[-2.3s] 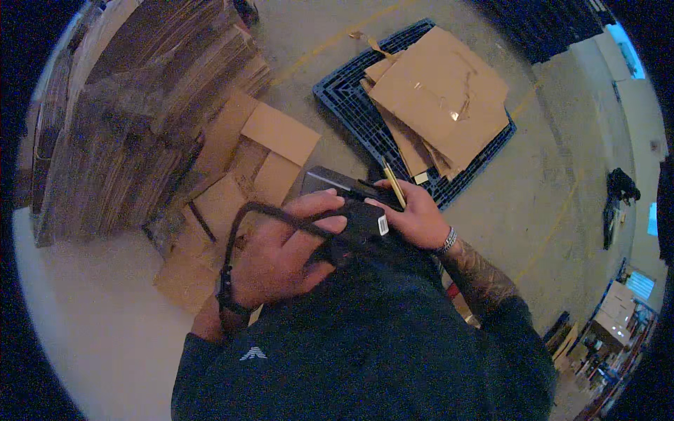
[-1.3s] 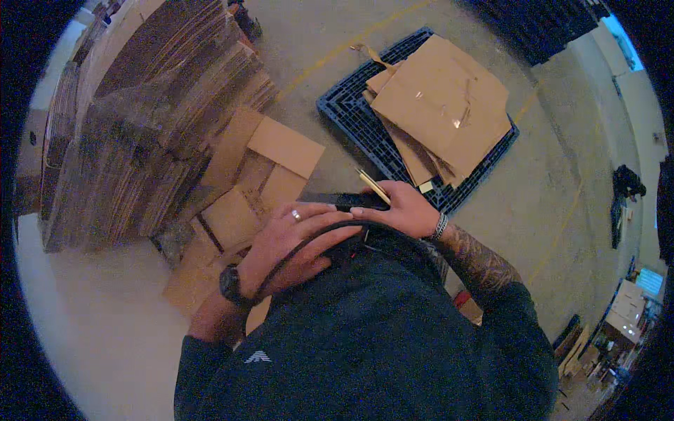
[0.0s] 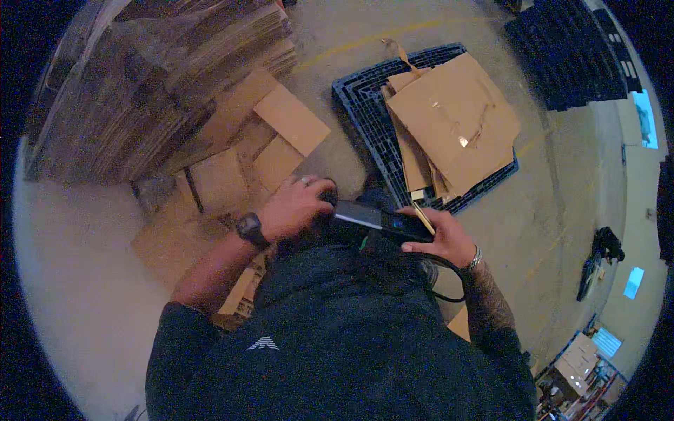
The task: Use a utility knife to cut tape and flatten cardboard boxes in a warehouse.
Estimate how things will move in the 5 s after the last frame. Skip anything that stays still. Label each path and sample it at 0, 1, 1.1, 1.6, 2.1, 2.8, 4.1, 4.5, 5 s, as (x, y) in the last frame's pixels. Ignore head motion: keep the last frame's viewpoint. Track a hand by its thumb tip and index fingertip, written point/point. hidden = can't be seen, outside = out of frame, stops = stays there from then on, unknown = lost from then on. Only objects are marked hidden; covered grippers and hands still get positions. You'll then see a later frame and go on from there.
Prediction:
yellow utility knife: (423, 219) (431, 223) (430, 221) (428, 206) (399, 195) (376, 193) (345, 202) (341, 209) (340, 209)
black and gray electronic device with cable: (379, 223) (387, 224) (386, 223) (387, 215) (363, 211) (345, 215) (332, 210) (331, 220) hidden
left hand: (319, 219)/(330, 211) (298, 239)/(308, 215) (296, 241)/(313, 215) (285, 250)/(302, 234) (320, 208)/(327, 193) (316, 201)/(321, 198) (319, 207)/(313, 199) (315, 213)/(315, 199) (312, 208)/(317, 199)
right hand: (403, 251)/(402, 215) (408, 253)/(411, 217) (408, 251)/(410, 217) (413, 242)/(410, 205) (392, 227)/(388, 201) (381, 221)/(388, 203) (332, 228)/(355, 203) stops

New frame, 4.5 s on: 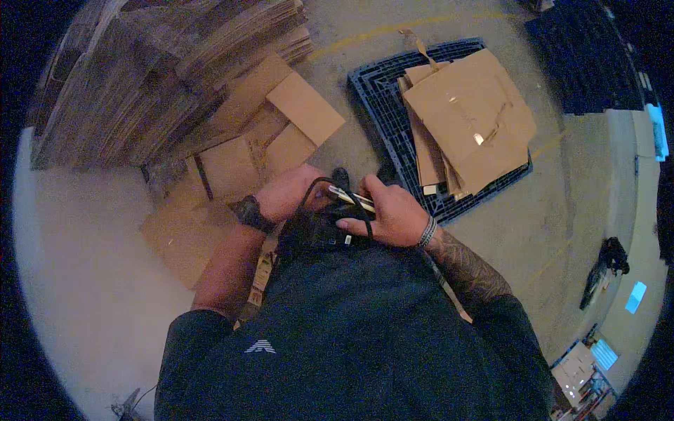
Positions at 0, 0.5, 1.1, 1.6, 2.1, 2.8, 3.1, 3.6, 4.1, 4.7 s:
yellow utility knife: (355, 199) (354, 199) (378, 205) (378, 210) (376, 206) (372, 196) (366, 202) (360, 199) (373, 193) (354, 203)
left hand: (327, 202)/(327, 187) (325, 196)/(330, 187) (333, 205)/(341, 195) (338, 204)/(338, 197) (330, 210)/(329, 204) (334, 209)/(335, 200) (341, 201)/(339, 192) (336, 197)/(332, 194) (319, 221)/(325, 202) (317, 213)/(315, 207)
right hand: (343, 225)/(368, 195) (343, 223)/(367, 196) (358, 231)/(376, 212) (380, 225)/(382, 209) (374, 231)/(373, 214) (374, 217)/(379, 202) (352, 230)/(357, 216) (353, 235)/(363, 212) (379, 226)/(382, 209) (358, 225)/(372, 212)

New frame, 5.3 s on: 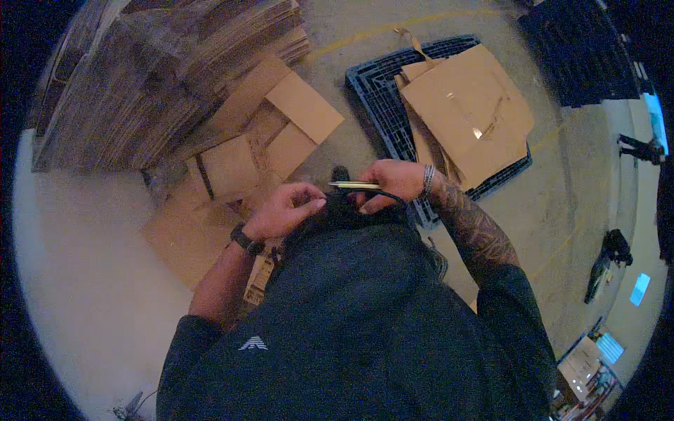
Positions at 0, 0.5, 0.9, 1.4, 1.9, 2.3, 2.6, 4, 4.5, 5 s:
yellow utility knife: (358, 186) (364, 184) (363, 187) (361, 189) (366, 180) (376, 163) (385, 173) (416, 183) (413, 174) (369, 167)
left hand: (323, 213)/(322, 210) (341, 210)/(352, 196) (336, 213)/(346, 203) (305, 239)/(306, 220) (277, 249)/(277, 242) (333, 184)/(341, 178) (354, 179)/(355, 176) (341, 188)/(341, 184) (355, 207)/(365, 189) (365, 222)/(356, 212)
right hand: (362, 210)/(362, 199) (367, 212)/(371, 201) (363, 206)/(362, 209) (363, 206)/(368, 209) (364, 199)/(374, 202) (367, 192)/(371, 190) (373, 197)/(371, 194) (403, 196)/(404, 200) (395, 190)/(396, 193) (374, 184)/(380, 180)

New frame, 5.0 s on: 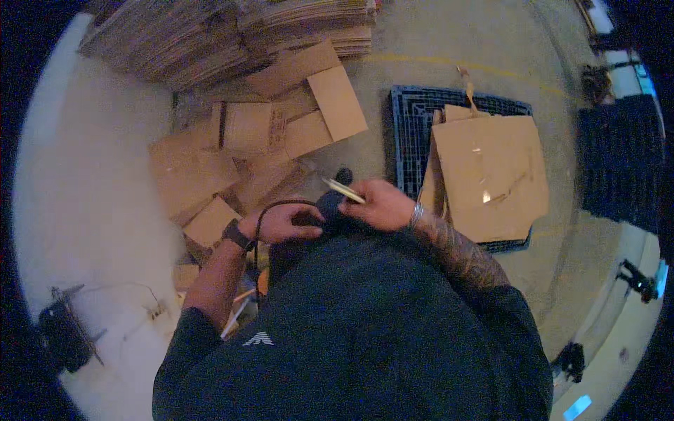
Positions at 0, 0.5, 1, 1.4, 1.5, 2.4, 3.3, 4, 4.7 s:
yellow utility knife: (347, 192) (368, 193) (373, 210) (388, 200) (388, 187) (384, 220) (430, 145) (453, 181) (421, 176)
left hand: (320, 236)/(321, 224) (340, 237)/(339, 229) (342, 245)/(337, 230) (348, 238)/(345, 229) (349, 237)/(346, 230) (343, 239)/(333, 232) (333, 219)/(338, 202) (336, 151)/(339, 128) (380, 327)/(403, 301)
right hand: (342, 209)/(352, 206) (357, 216)/(362, 215) (365, 225)/(374, 220) (380, 224)/(374, 221) (381, 217)/(368, 213) (388, 232)/(386, 225) (432, 163)/(435, 158) (447, 192)/(449, 180) (479, 198)/(483, 186)

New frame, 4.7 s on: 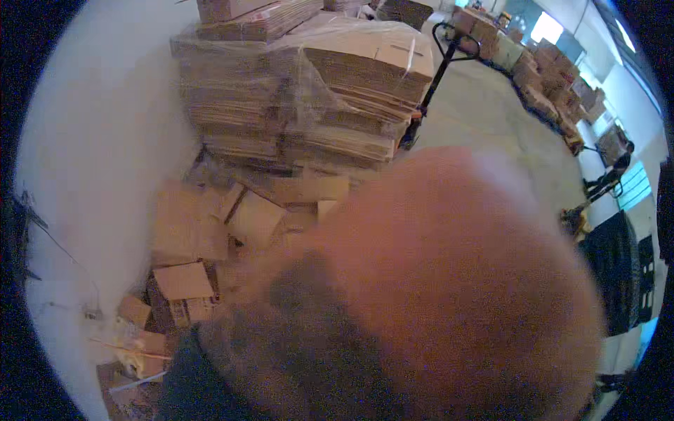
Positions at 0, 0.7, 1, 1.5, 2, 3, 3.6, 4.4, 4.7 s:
yellow utility knife: (374, 294) (352, 287) (324, 322) (323, 300) (337, 295) (305, 250) (306, 260) (346, 263) (333, 252)
cardboard box printed TOPPING: (253, 218) (253, 218) (244, 203) (245, 178) (277, 197) (307, 215) (304, 217) (303, 221) (307, 225)
left hand: (317, 324)/(336, 318) (260, 247)/(254, 237) (264, 230)/(259, 224) (258, 225)/(264, 213) (282, 191)/(287, 183) (291, 249)/(297, 224) (289, 249)/(293, 221) (286, 249)/(284, 224) (290, 265)/(290, 248)
right hand: (422, 319)/(428, 310) (351, 298)/(355, 293) (322, 330)/(327, 328) (319, 306)/(322, 306) (330, 303)/(333, 302) (308, 255)/(313, 253) (311, 264)/(314, 263) (331, 269)/(343, 266) (318, 251)/(332, 254)

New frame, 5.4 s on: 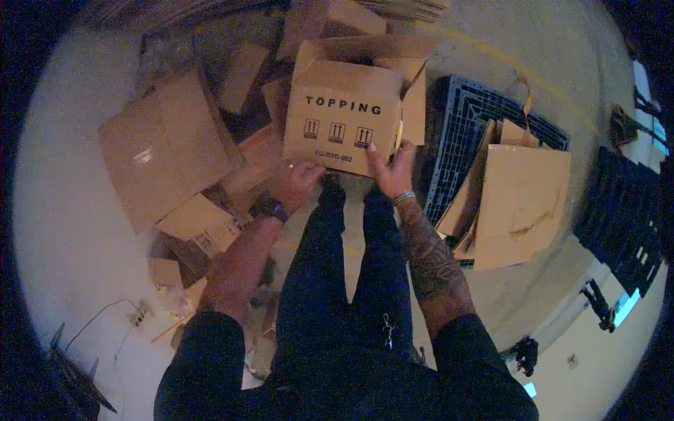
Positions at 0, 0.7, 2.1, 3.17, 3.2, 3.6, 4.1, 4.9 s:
yellow utility knife: (399, 136) (331, 413) (537, 323) (491, 366) (484, 367) (421, 371) (427, 376) (433, 379)
cardboard box printed TOPPING: (344, 114) (321, 413) (327, 396) (275, 334) (272, 323) (286, 309) (285, 296) (289, 364)
left hand: (316, 181)/(318, 172) (284, 410)/(278, 409) (148, 408)/(130, 381) (163, 359)/(164, 354) (156, 351)/(159, 346) (165, 348)/(171, 342) (164, 336)/(165, 328) (189, 385)/(189, 371)
right hand: (372, 148)/(398, 140) (353, 403)/outside (507, 344)/(516, 304) (469, 382)/(469, 356) (462, 381)/(460, 359) (420, 384)/(419, 366) (421, 388)/(425, 370) (422, 388)/(429, 377)

